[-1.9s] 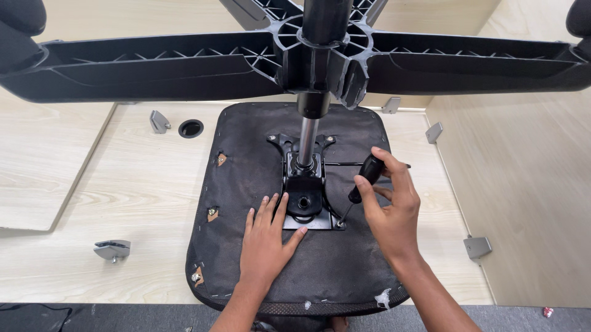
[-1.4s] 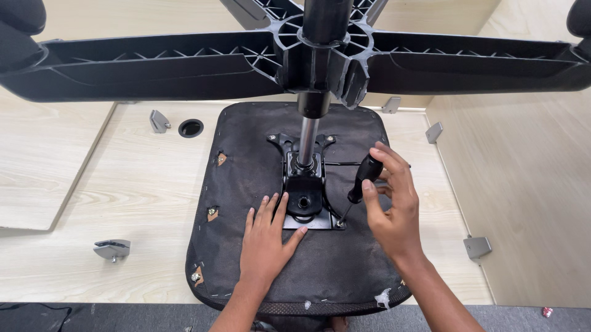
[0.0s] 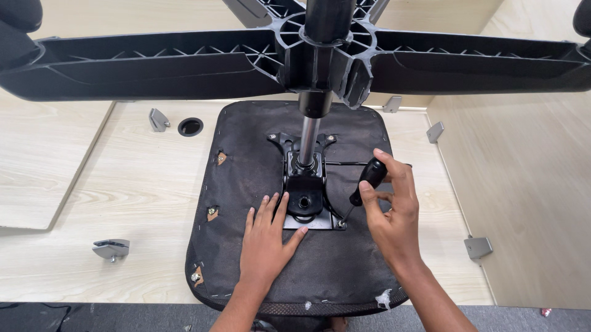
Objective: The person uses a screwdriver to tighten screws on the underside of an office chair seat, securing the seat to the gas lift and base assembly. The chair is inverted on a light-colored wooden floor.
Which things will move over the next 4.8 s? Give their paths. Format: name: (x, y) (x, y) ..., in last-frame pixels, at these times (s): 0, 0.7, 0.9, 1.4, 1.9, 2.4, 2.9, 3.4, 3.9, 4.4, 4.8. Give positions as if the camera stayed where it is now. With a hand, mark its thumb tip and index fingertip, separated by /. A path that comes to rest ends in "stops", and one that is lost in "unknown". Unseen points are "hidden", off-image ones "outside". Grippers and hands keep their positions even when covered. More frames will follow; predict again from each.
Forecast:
right hand: (362, 185)/(375, 153) (367, 182)/(380, 147) (349, 186)/(372, 159) (353, 186)/(376, 155) (357, 182)/(375, 152) (354, 183)/(370, 152) (360, 182)/(372, 145) (365, 184)/(379, 148) (366, 184)/(381, 148) (359, 178)/(380, 148) (367, 178)/(382, 140)

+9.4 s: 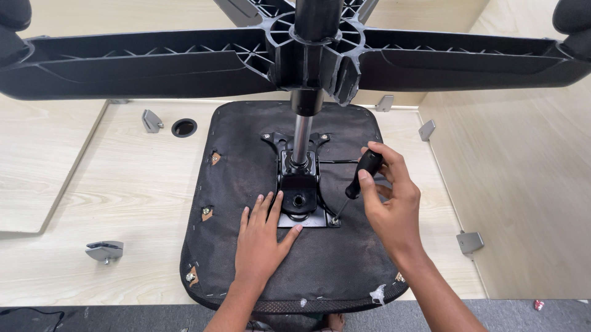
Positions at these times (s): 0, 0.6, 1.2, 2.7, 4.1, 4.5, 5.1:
left hand: (300, 226)/(277, 193) (358, 203)/(356, 181) (365, 203)/(359, 188) (365, 203)/(351, 181) (360, 195)/(356, 180) (364, 196)/(358, 173) (371, 197)/(359, 172)

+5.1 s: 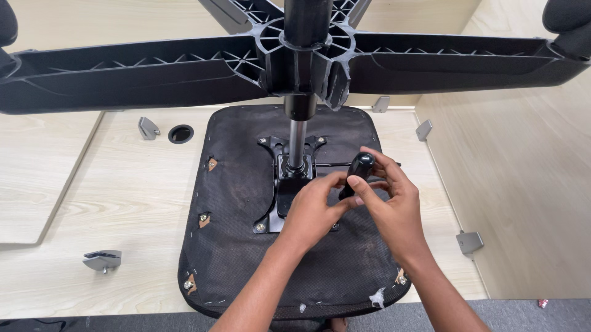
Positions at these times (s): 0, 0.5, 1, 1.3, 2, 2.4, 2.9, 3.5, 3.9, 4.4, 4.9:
left hand: (367, 200)/(355, 175) (356, 201)/(342, 188) (351, 199)/(347, 190) (367, 195)/(352, 176) (354, 201)/(349, 178) (362, 205)/(343, 190) (362, 201)/(348, 189) (363, 199)/(350, 184) (365, 199)/(354, 183) (358, 198)/(352, 183) (358, 200)/(349, 185)
right hand: (351, 178)/(361, 151) (346, 181)/(355, 168) (356, 177)/(355, 157) (351, 178)/(353, 159) (356, 180)/(357, 158) (353, 180)/(356, 165) (352, 180)/(361, 165) (357, 176)/(369, 156) (363, 178)/(375, 151) (357, 175)/(370, 145) (364, 173)/(372, 147)

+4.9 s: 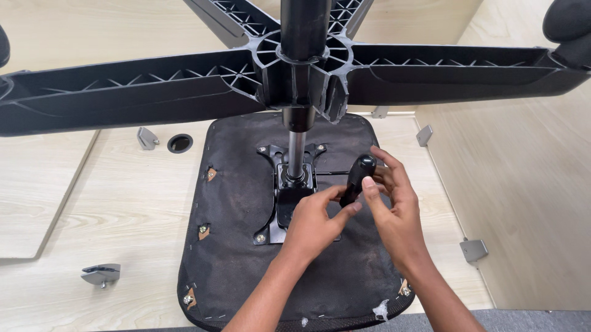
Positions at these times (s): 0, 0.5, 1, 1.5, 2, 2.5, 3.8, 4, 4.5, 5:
black-handled screwdriver: (353, 187) (353, 189) (354, 189) (356, 189) (394, 200) (391, 214) (351, 212) (362, 205) (388, 204) (285, 198)
silver screw: hidden (334, 232) (334, 232) (334, 232) (336, 234) hidden (300, 242) stops
left hand: (358, 208)/(350, 192) (345, 257)/(319, 202) (345, 260)/(318, 203) (336, 239)/(329, 217) (343, 228)/(336, 222) (301, 223)/(312, 212) (295, 247)/(290, 238) (290, 248)/(288, 242) (287, 230)/(284, 223) (256, 235)/(255, 230)
right hand: (364, 181)/(372, 154) (361, 179)/(364, 153) (366, 182)/(375, 150) (363, 181)/(362, 157) (413, 175)/(411, 157) (404, 187)/(400, 174) (356, 193)/(361, 176) (368, 186)/(385, 173) (400, 182)/(412, 170) (281, 187)/(292, 170)

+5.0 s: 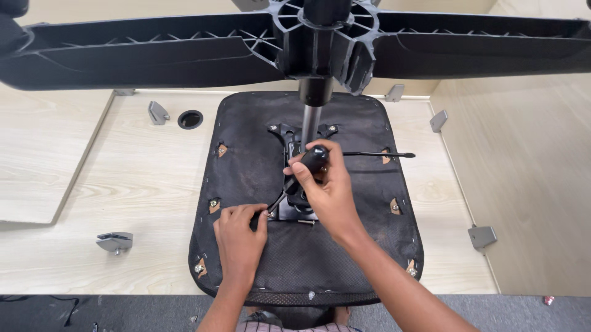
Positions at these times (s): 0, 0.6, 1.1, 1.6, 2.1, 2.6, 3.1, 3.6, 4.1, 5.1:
black-handled screwdriver: (298, 175) (284, 176) (279, 179) (271, 179) (267, 177) (276, 175) (276, 179) (280, 176) (274, 178) (274, 177)
left hand: (265, 213)/(263, 208) (267, 220)/(267, 209) (262, 216)/(266, 204) (267, 212)/(267, 200) (273, 214)/(269, 208) (244, 201)/(250, 192) (244, 206)/(253, 201) (263, 211)/(262, 198) (257, 211)/(250, 191) (258, 211)/(251, 192)
right hand: (295, 163)/(306, 147) (272, 171)/(285, 152) (265, 175)/(281, 161) (260, 184)/(255, 154) (263, 175)/(262, 149) (275, 166)/(274, 137) (266, 173)/(272, 146) (271, 169)/(283, 144) (277, 168)/(275, 139) (255, 178)/(269, 145)

